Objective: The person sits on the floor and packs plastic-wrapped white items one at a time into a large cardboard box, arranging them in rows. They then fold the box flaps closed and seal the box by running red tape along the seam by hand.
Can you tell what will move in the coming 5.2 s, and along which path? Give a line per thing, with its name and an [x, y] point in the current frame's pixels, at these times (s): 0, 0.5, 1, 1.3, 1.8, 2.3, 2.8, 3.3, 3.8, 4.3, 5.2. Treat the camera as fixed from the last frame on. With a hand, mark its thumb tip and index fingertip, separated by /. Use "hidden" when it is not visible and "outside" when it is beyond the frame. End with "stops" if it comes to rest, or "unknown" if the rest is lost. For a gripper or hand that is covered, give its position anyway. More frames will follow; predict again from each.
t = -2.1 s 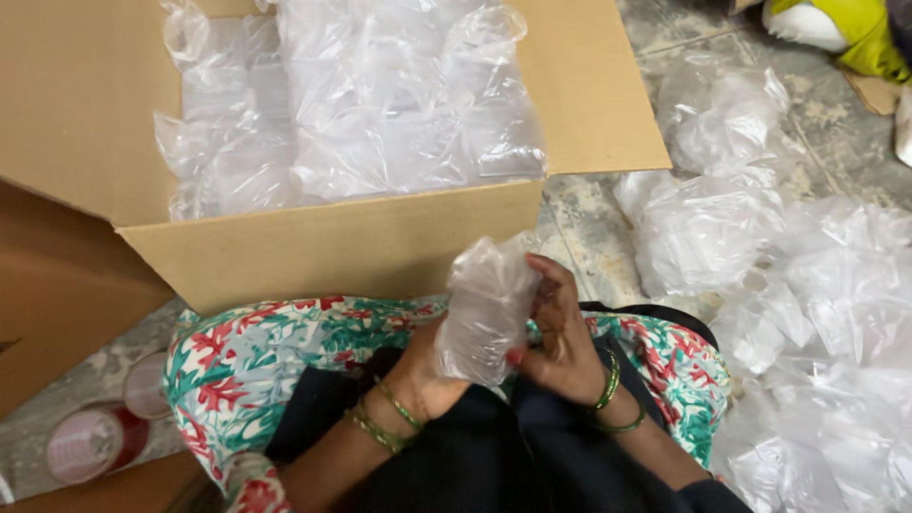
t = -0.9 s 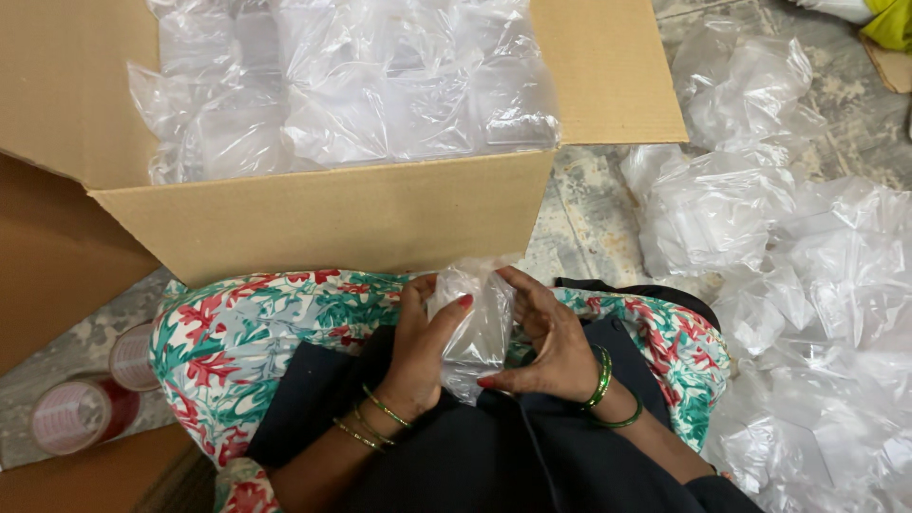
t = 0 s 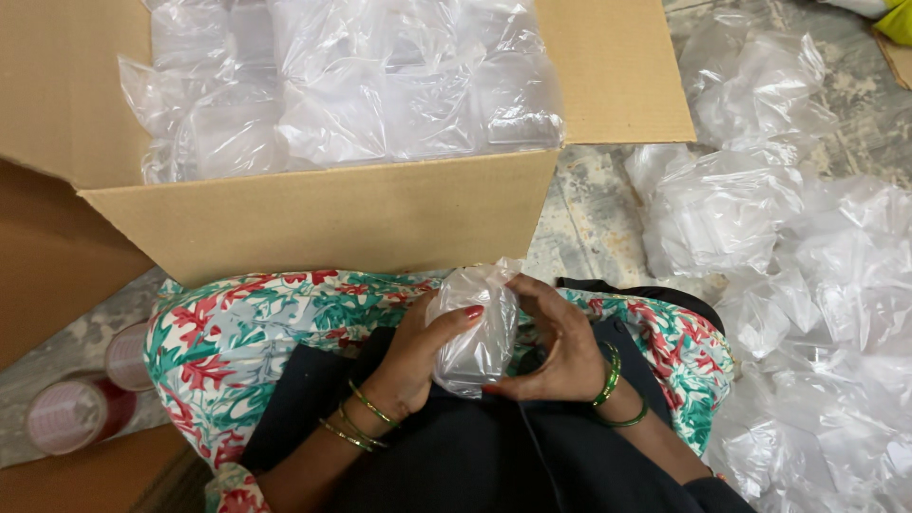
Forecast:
plastic-wrapped white bundle: [473, 331] [467, 330] [474, 332] [474, 330] [472, 333] [443, 309] [430, 301] [438, 285] [457, 305] [442, 300] [196, 100]
left hand: [470, 316]/[482, 296] [455, 311]/[468, 291] [464, 319]/[458, 273] [482, 383]/[464, 275] [481, 378]/[455, 278] [451, 326]/[427, 261] [411, 286]/[433, 256] [430, 299]/[430, 247] [471, 339]/[457, 261] [456, 320]/[457, 283] [169, 74]/[169, 47]
right hand: [497, 387]/[509, 284] [481, 388]/[496, 280] [498, 389]/[500, 282] [508, 387]/[496, 286] [496, 385]/[487, 290] [449, 373]/[469, 272] [461, 370]/[478, 256] [485, 350]/[481, 265] [485, 349]/[477, 268] [469, 354]/[467, 272] [469, 300]/[506, 194]

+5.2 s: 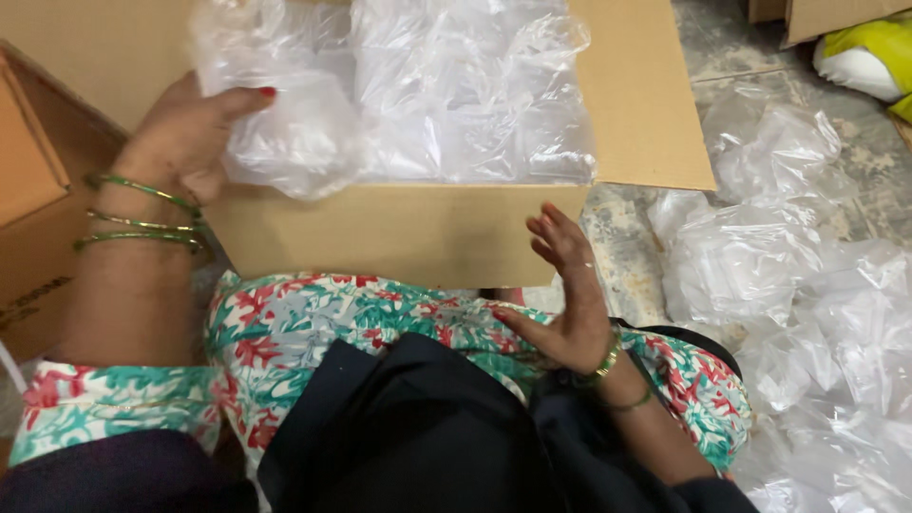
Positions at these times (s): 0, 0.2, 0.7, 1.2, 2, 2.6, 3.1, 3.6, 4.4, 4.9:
plastic-wrapped white bundle: [285, 121] [312, 118] [469, 306] [472, 305] [481, 314] [491, 353] [490, 358] [481, 360] [280, 139] [299, 150]
left hand: [271, 99]/[270, 78] [287, 89]/[302, 74] [458, 343]/[460, 259] [479, 351]/[475, 273] [498, 375]/[464, 279] [493, 409]/[476, 296] [490, 406]/[476, 298] [468, 389]/[473, 313] [271, 144]/[267, 132] [300, 138]/[283, 116]
right hand: [498, 314]/[542, 220] [528, 318]/[560, 239] [499, 373]/[499, 274] [530, 361]/[497, 296] [516, 360]/[495, 291] [497, 398]/[477, 336] [495, 400]/[468, 339] [481, 413]/[455, 332] [718, 295]/[790, 266] [758, 274]/[799, 287]

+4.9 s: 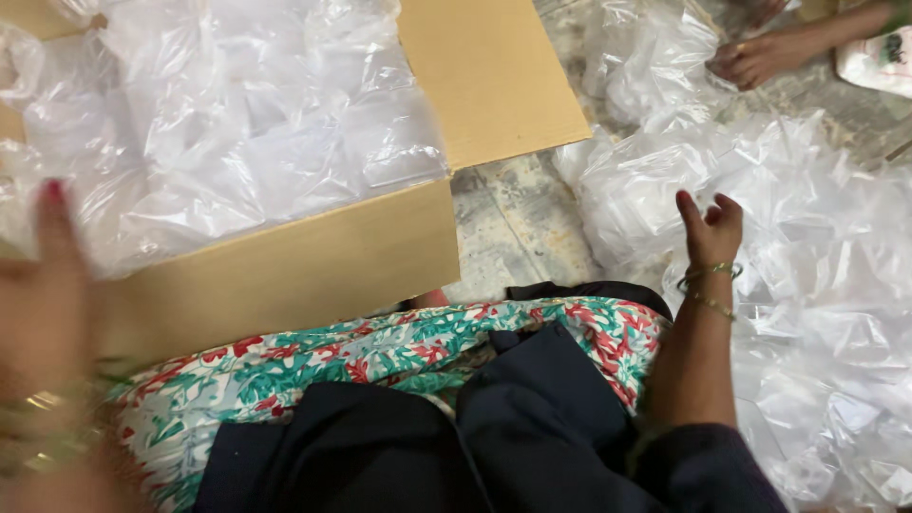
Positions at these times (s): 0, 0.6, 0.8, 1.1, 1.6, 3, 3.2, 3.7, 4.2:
plastic-wrapped white bundle: hidden [528, 241] [519, 241] [579, 257] [56, 84] hidden hidden hidden hidden
plastic-wrapped white bundle: hidden [619, 185] [619, 185] [619, 185] [619, 185] [606, 212] [598, 241] [520, 328] [509, 325]
left hand: [96, 211]/[69, 189] [528, 244]/[524, 256] [525, 253]/[516, 262] [569, 298]/[499, 233] outside [623, 183]/[569, 196] [605, 233]/[551, 222] [523, 342]/[519, 284] [515, 333]/[498, 282]
right hand: [671, 192]/[714, 191] [549, 248]/[546, 247] [543, 258]/[536, 259] [592, 304]/[576, 286] [554, 262]/[573, 225] [617, 203]/[621, 192] [617, 245]/[641, 231] [541, 323]/[533, 285] [523, 312]/[517, 279]

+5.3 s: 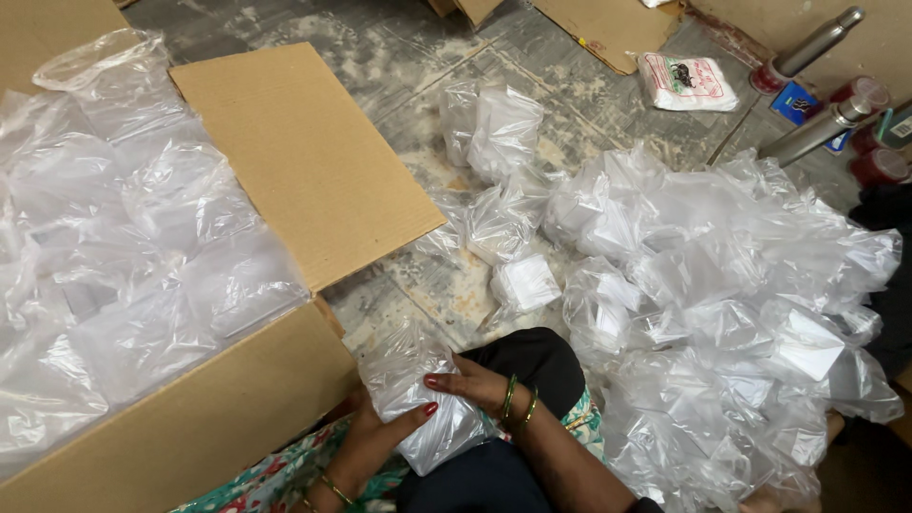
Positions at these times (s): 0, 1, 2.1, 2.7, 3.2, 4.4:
plastic-wrapped white bundle: [526, 284] [526, 284] [526, 284] [522, 287] [476, 307] [420, 332]
right hand: [433, 380]/[424, 359] [445, 344]/[417, 341] [423, 360]/[411, 354] [508, 291]/[533, 265] [473, 336]/[487, 278] [460, 288]/[482, 240]

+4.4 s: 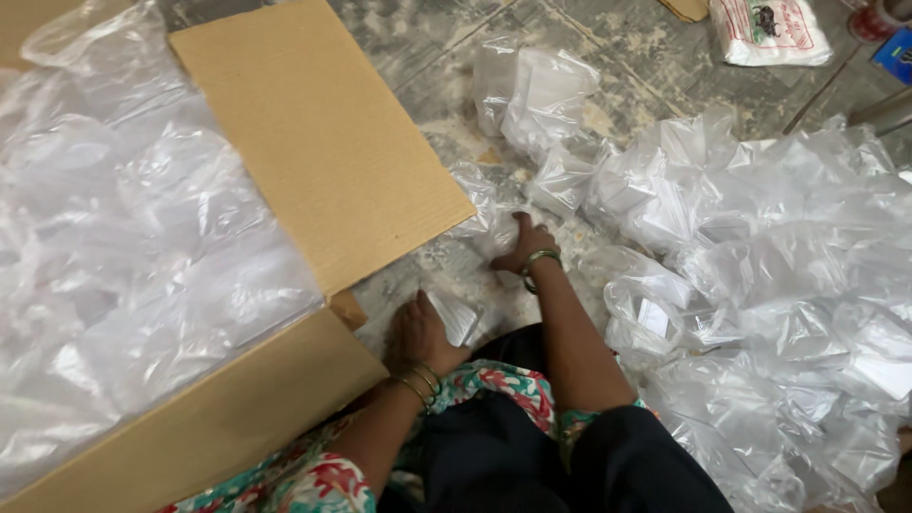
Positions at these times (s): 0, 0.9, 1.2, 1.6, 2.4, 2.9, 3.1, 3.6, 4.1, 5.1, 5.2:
plastic-wrapped white bundle: [446, 316] [381, 442] outside outside outside outside stops
left hand: [471, 345]/[426, 291] [357, 438]/[363, 352] outside outside outside outside outside outside outside [0, 355]/outside [7, 352]/outside
right hand: [490, 268]/[515, 216] [471, 332]/[453, 324] [444, 341]/[433, 315] [444, 344]/[433, 321] [436, 362]/[430, 352] [438, 347]/[430, 332] [459, 318]/[454, 299] [463, 305]/[459, 284] [443, 223]/[457, 174] [431, 330]/[435, 257] [432, 332]/[435, 259]

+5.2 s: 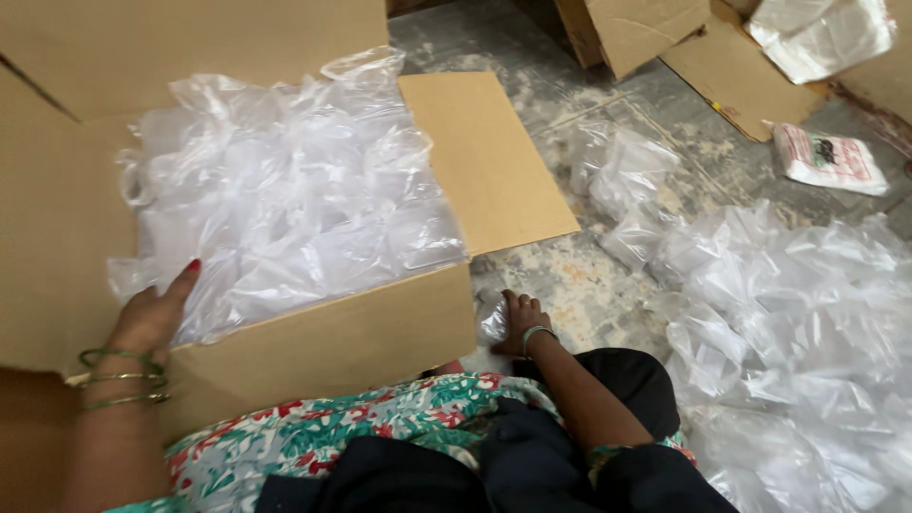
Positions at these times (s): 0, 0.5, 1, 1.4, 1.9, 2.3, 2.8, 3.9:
plastic-wrapped white bundle: [492, 319] [494, 322] [494, 324] [494, 326] [494, 325] [497, 322] [482, 415] [484, 403]
plastic-wrapped white bundle: [634, 237] [634, 237] [634, 237] [634, 237] [634, 237] [634, 237] [634, 237] [615, 282]
left hand: [197, 267]/[156, 292] [205, 269]/[182, 287] [204, 271]/[179, 284] [204, 272]/[178, 289] [201, 272]/[180, 284] [251, 309]/[219, 295] [489, 398]/[482, 384] [469, 400]/[471, 398]
right hand: [493, 353]/[508, 290] [495, 357]/[508, 294] [495, 358]/[508, 295] [495, 359]/[508, 296] [495, 359]/[507, 295] [496, 355]/[510, 293] [503, 454]/[482, 363] [567, 338]/[585, 282]

